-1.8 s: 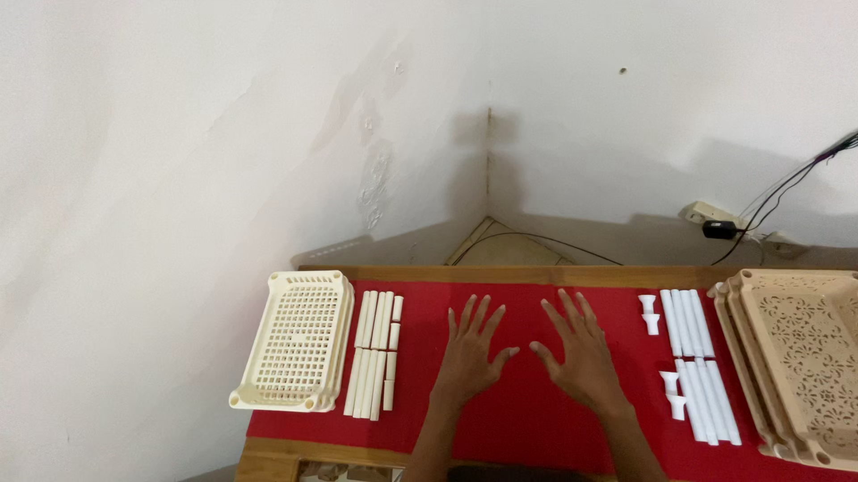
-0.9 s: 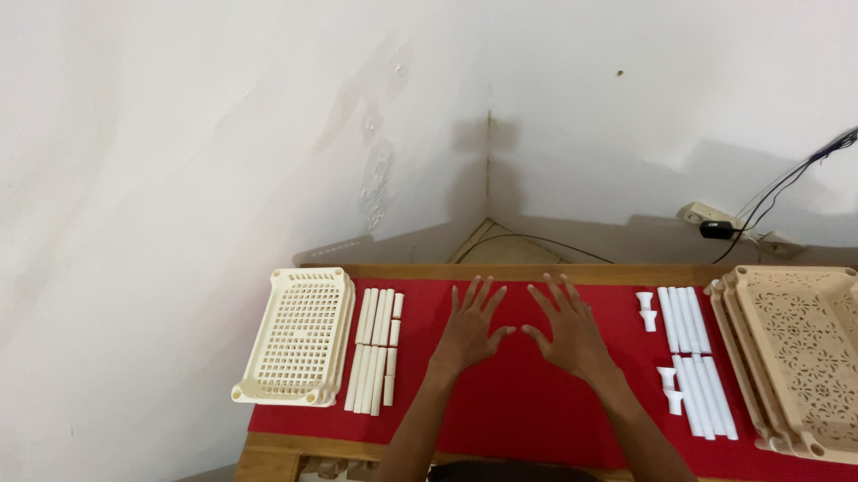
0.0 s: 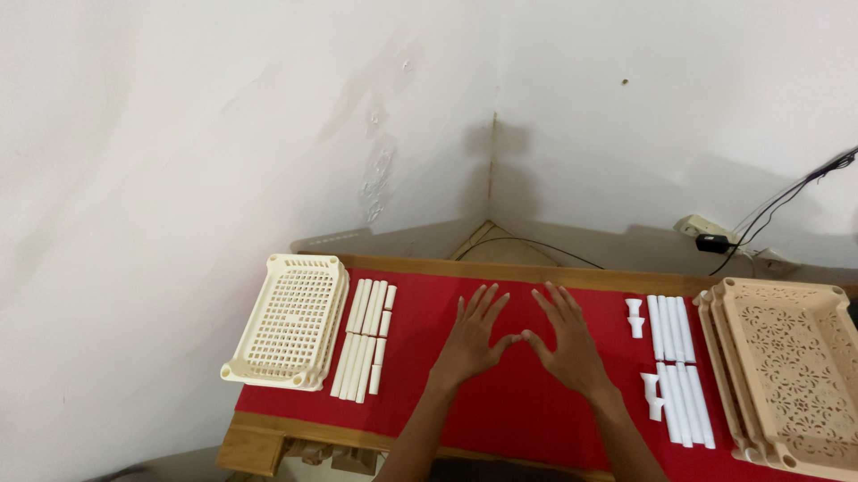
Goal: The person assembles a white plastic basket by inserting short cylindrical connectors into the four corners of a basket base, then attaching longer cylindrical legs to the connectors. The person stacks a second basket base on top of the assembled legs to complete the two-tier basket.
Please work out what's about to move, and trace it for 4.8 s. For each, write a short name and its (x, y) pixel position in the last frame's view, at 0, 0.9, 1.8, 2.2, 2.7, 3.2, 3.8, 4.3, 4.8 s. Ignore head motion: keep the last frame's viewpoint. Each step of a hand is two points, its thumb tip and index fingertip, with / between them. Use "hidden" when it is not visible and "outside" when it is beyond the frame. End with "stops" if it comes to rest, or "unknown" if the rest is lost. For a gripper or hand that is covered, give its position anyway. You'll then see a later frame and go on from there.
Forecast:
cream lattice plastic basket: (287, 323) (287, 323) (287, 323) (287, 323) (287, 323) (287, 323) (297, 323) (298, 315) (388, 323)
left hand: (519, 340)/(505, 294) (495, 328)/(511, 307) (498, 349)/(494, 328) (404, 331)/(401, 310) (311, 319)/(312, 306) (279, 314)/(273, 297) (254, 313)/(258, 309) (253, 306)/(257, 304) (352, 311)/(351, 304)
right hand: (524, 334)/(536, 291) (631, 328)/(590, 305) (510, 356)/(512, 320) (406, 339)/(408, 305) (335, 333)/(341, 306) (326, 326)/(335, 298) (334, 321)/(351, 303) (339, 316)/(353, 296) (434, 323)/(442, 308)

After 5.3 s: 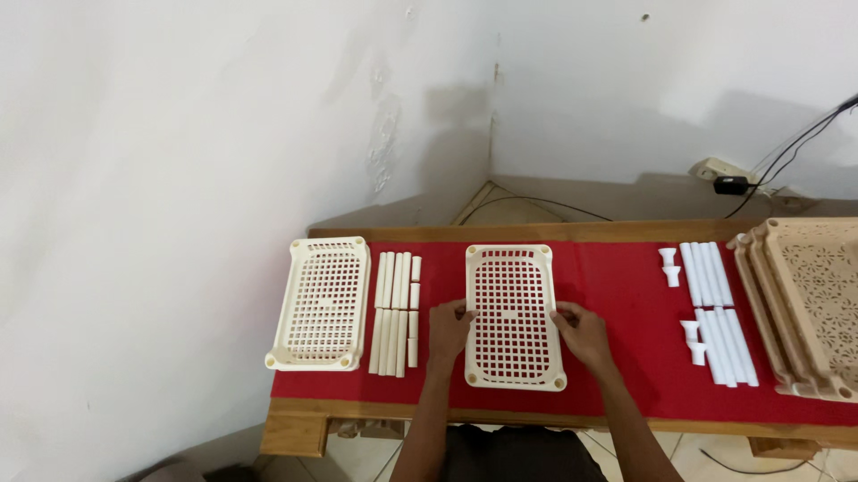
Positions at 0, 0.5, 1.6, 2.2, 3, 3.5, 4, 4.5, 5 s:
cream lattice plastic basket: (511, 316) (527, 322) (530, 310) (532, 309) (540, 282) (534, 304) (532, 302) (526, 306) (526, 306)
left hand: (475, 312)/(476, 303) (491, 318)/(491, 306) (495, 306)/(491, 296) (497, 304)/(489, 295) (489, 287)/(487, 275) (491, 304)/(491, 299) (489, 303)/(486, 298) (427, 291)/(426, 287) (403, 268)/(407, 261)
right hand: (554, 313)/(556, 306) (567, 318)/(570, 310) (569, 311)/(574, 304) (572, 305)/(576, 300) (590, 291)/(587, 278) (581, 309)/(580, 303) (578, 306)/(577, 300) (499, 279)/(499, 271) (419, 258)/(423, 250)

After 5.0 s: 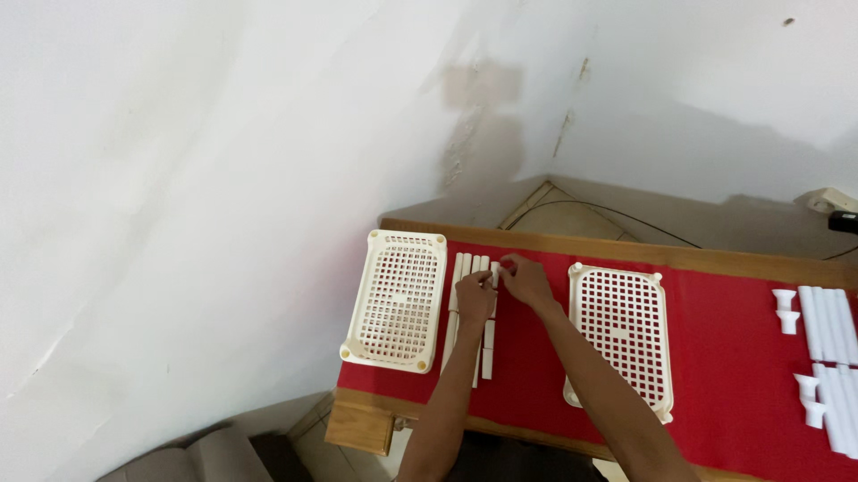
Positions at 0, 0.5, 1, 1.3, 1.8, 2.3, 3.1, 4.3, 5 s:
short cream tube connector: (495, 273) (495, 272) (544, 268) (593, 265) (581, 263) (580, 263) (583, 265) (578, 259) (578, 259)
short cream tube connector: (492, 307) (492, 307) (492, 307) (492, 307) (492, 307) (492, 307) (492, 307) (493, 300) (643, 284)
left hand: (487, 280)/(490, 273) (492, 278)/(496, 272) (541, 273)/(537, 261) (594, 272)/(593, 259) (580, 269)/(586, 256) (582, 270)/(583, 256) (580, 272)/(583, 261) (487, 297)/(486, 292) (638, 287)/(640, 275)
right hand: (500, 270)/(504, 262) (496, 270)/(502, 266) (551, 264)/(552, 256) (599, 271)/(598, 259) (591, 270)/(589, 256) (588, 269)/(586, 255) (591, 268)/(589, 255) (494, 304)/(500, 295) (640, 295)/(644, 281)

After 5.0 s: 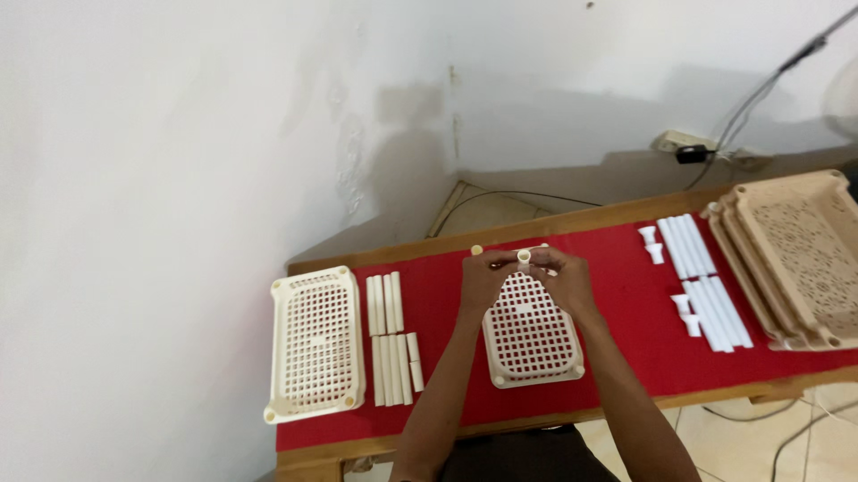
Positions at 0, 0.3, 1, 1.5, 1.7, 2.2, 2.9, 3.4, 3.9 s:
short cream tube connector: (524, 258) (570, 239) (558, 235) (558, 238) (558, 235) (548, 239) stops
short cream tube connector: (417, 376) (417, 376) (417, 376) (417, 376) (417, 376) (419, 374) (421, 372) (435, 355) (578, 337)
left hand: (519, 263)/(519, 252) (570, 243)/(569, 230) (557, 237)/(556, 229) (553, 241)/(551, 238) (555, 240)/(551, 228) (456, 316)/(445, 301) (407, 367)/(407, 363) (431, 362)/(419, 346) (577, 343)/(579, 330)
right hand: (525, 269)/(526, 256) (570, 246)/(575, 232) (561, 242)/(562, 226) (562, 241)/(563, 229) (560, 244)/(561, 230) (480, 305)/(477, 294) (413, 365)/(424, 368) (435, 362)/(437, 352) (578, 348)/(579, 329)

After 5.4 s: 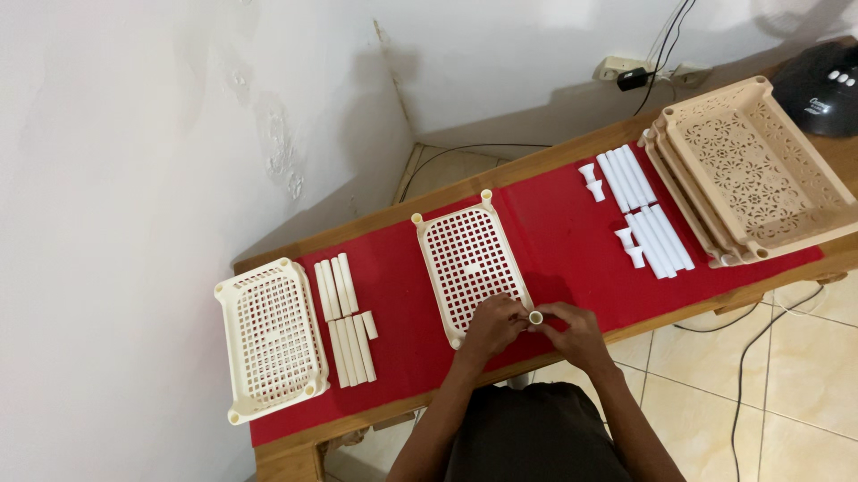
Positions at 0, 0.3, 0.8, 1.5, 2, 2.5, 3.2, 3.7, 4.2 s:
short cream tube connector: (369, 325) (369, 325) (369, 325) (369, 325) (369, 325) (375, 327) (454, 315) (463, 327) (467, 329)
left hand: (533, 322)/(525, 320) (529, 324)/(523, 324) (528, 324)/(521, 318) (386, 333)/(373, 317) (359, 342)/(352, 326) (358, 335)/(358, 322) (448, 326)/(442, 318) (458, 335)/(456, 326) (459, 337)/(456, 323)
right hand: (533, 326)/(534, 309) (534, 326)/(533, 314) (532, 340)/(530, 305) (406, 318)/(393, 292) (371, 326)/(365, 306) (365, 326)/(370, 317) (447, 327)/(444, 306) (459, 336)/(452, 319) (461, 341)/(459, 331)

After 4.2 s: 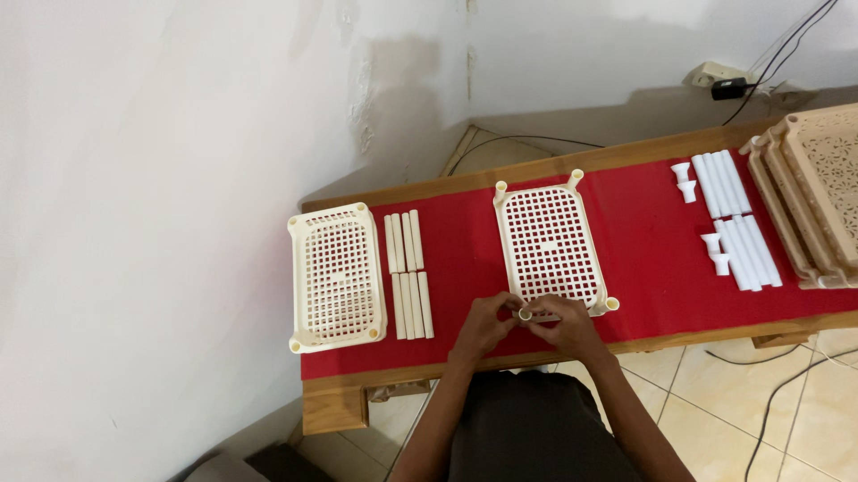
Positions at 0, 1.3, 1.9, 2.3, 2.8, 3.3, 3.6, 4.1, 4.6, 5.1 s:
cream lattice plastic basket: (550, 249) (551, 253) (562, 215) (547, 241) (546, 247) stops
short cream tube connector: (500, 190) (500, 190) (518, 280) hidden hidden hidden hidden hidden (507, 321) (507, 321)
short cream tube connector: (575, 178) (575, 178) (640, 265) hidden hidden hidden hidden hidden hidden hidden
left hand: (525, 319)/(524, 305) (505, 245)/(511, 260) (506, 212)/(509, 210) (507, 252)/(497, 239) (507, 256)/(502, 247) (509, 258)/(502, 251) (488, 270)/(481, 263) (410, 301)/(405, 298) (414, 310)/(416, 303) (419, 311)/(418, 298)
right hand: (525, 324)/(525, 313) (596, 235)/(594, 249) (634, 195)/(612, 200) (598, 238)/(594, 224) (594, 246)/(591, 235) (595, 246)/(594, 234) (587, 243)/(594, 224) (439, 293)/(439, 284) (423, 301)/(431, 298) (426, 305)/(434, 297)

